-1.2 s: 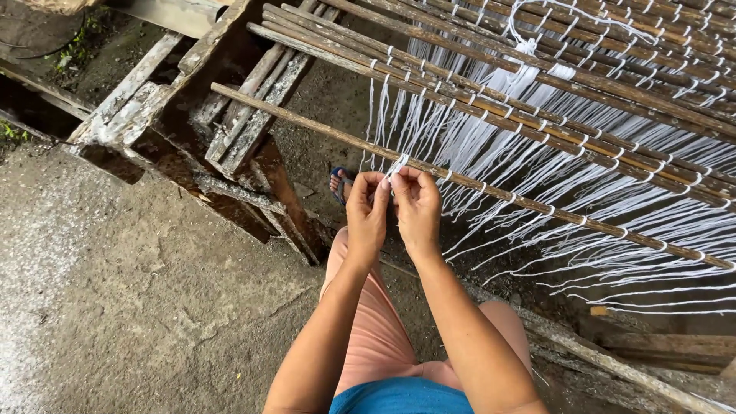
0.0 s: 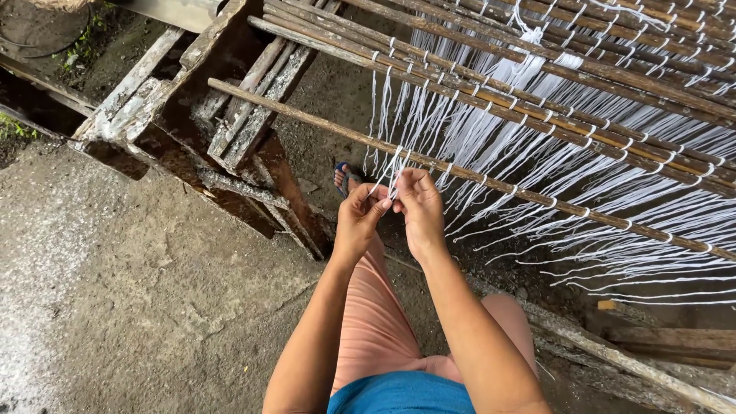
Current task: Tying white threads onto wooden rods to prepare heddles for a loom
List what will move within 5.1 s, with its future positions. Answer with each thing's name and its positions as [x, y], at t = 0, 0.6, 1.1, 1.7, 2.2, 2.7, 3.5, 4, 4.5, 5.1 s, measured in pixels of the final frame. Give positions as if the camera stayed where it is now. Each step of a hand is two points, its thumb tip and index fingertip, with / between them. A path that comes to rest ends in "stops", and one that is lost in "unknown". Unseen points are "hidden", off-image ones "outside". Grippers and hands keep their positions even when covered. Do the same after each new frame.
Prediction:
bunch of white threads: [394, 175] [388, 180] [387, 183] [387, 173] [403, 166] [384, 165] [360, 162] [360, 151] [350, 156] [337, 155]
single white thread: hidden hidden hidden hidden hidden [442, 163] [402, 189] [400, 193] [393, 185] [393, 185]
left hand: [394, 200]/[390, 193] [389, 205]/[384, 204] [387, 209]/[384, 208] [376, 188]/[378, 185] [402, 164]/[410, 163] [378, 148]/[384, 149] [355, 173]/[367, 175] [345, 166]/[352, 172] [335, 178]/[345, 171] [320, 171]/[332, 171]
right hand: [398, 178]/[399, 176] [381, 195]/[381, 193] [382, 200]/[380, 195] [397, 199]/[390, 188] [413, 180]/[403, 174] [428, 181]/[412, 181] [373, 229]/[368, 240] [389, 235]/[391, 246] [397, 281]/[403, 283] [371, 169]/[357, 168]

